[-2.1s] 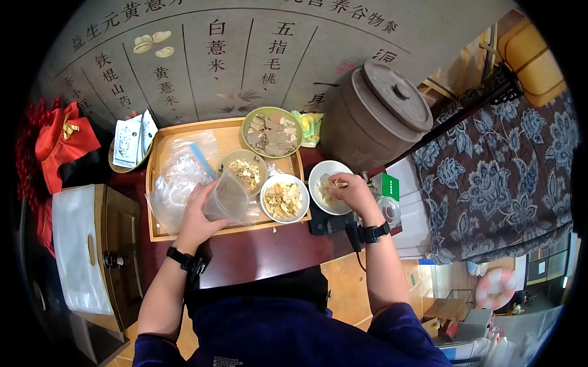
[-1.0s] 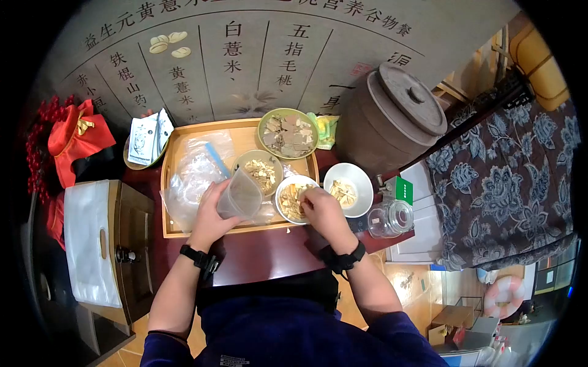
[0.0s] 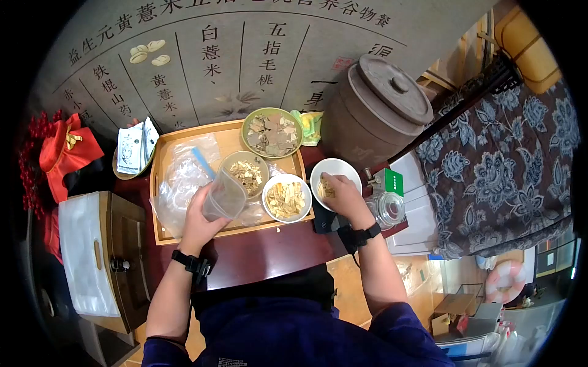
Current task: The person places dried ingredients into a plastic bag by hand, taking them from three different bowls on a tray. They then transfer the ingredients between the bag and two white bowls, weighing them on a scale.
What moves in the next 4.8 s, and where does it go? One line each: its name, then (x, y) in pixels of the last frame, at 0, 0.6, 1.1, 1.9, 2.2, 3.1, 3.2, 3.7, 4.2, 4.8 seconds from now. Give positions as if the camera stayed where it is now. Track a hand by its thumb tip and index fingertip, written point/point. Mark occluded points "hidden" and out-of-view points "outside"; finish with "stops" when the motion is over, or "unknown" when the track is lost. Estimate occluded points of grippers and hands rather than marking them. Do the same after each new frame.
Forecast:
right hand: (327, 193)/(323, 174) (331, 186)/(330, 178) (284, 176)/(282, 165) (281, 173)/(281, 166) (330, 189)/(332, 173) (304, 176)/(306, 172) (261, 182)/(262, 176) (275, 172)/(275, 168) (330, 190)/(329, 184) (327, 194)/(323, 191)

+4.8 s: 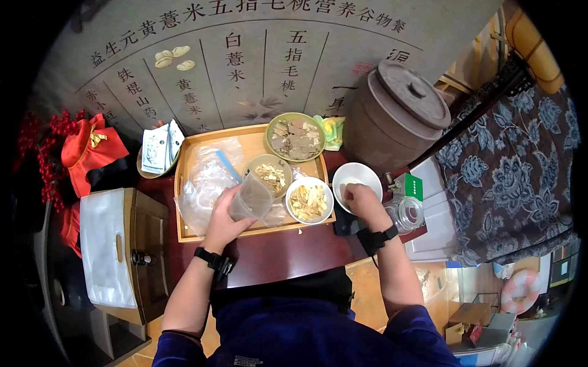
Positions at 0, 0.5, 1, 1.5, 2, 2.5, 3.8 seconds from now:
right hand: (348, 197)/(345, 194) (345, 193)/(348, 194) (345, 201)/(344, 199) (345, 207)/(348, 204) (344, 204)/(345, 201) (258, 195)/(253, 190) (314, 190)/(319, 184)

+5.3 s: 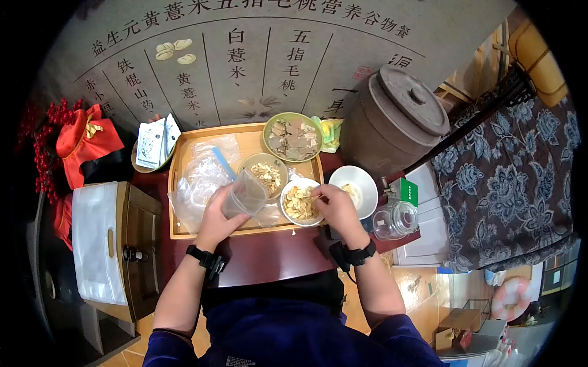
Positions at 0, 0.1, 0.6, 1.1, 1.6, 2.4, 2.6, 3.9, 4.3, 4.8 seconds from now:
right hand: (315, 199)/(315, 195) (324, 194)/(323, 188) (359, 189)/(358, 184) (347, 197)/(354, 185) (342, 197)/(343, 184) (294, 182)/(296, 174) (252, 195)/(248, 183) (303, 202)/(302, 191) (309, 194)/(310, 185) (352, 189)/(351, 182)

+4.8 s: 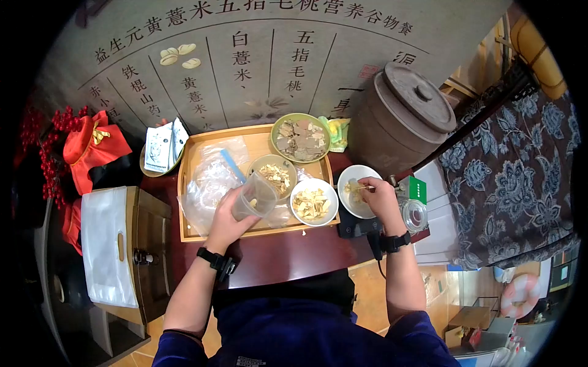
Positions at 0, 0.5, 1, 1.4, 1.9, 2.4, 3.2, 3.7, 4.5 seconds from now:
right hand: (361, 188)/(360, 181) (376, 181)/(377, 174) (355, 201)/(346, 182) (354, 197)/(347, 192) (359, 182)/(361, 176) (252, 200)/(248, 193) (359, 190)/(358, 179) (361, 198)/(359, 196) (353, 194)/(354, 193)

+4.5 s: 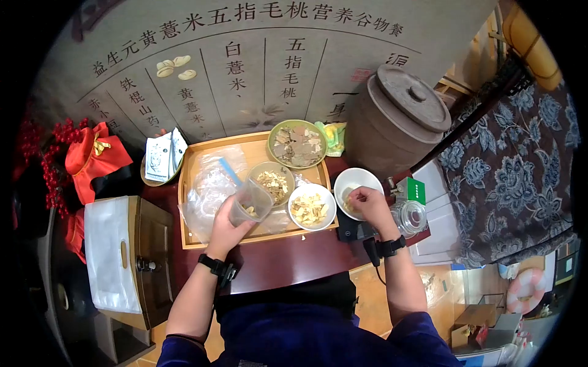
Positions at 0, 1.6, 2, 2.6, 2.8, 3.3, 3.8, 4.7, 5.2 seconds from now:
right hand: (350, 197)/(351, 196) (338, 208)/(341, 203) (346, 193)/(346, 190) (295, 188)/(295, 184) (346, 187)/(347, 184) (337, 204)/(341, 202) (329, 191)/(330, 187) (307, 212)/(301, 201) (312, 207)/(312, 199)

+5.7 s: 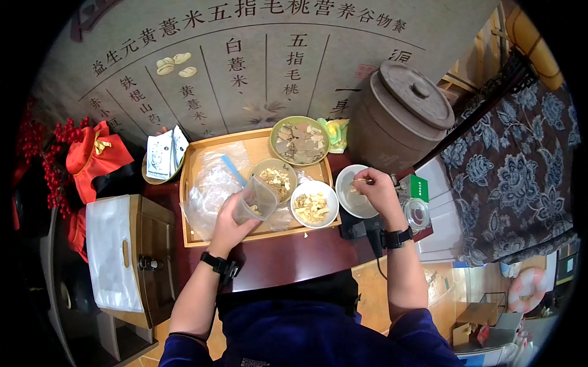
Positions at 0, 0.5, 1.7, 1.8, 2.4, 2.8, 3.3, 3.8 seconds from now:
right hand: (354, 182)/(354, 179) (344, 188)/(341, 180) (362, 188)/(362, 185) (365, 184)/(364, 182) (353, 195)/(352, 185) (362, 186)/(361, 180) (342, 195)/(347, 198) (369, 162)/(362, 177)

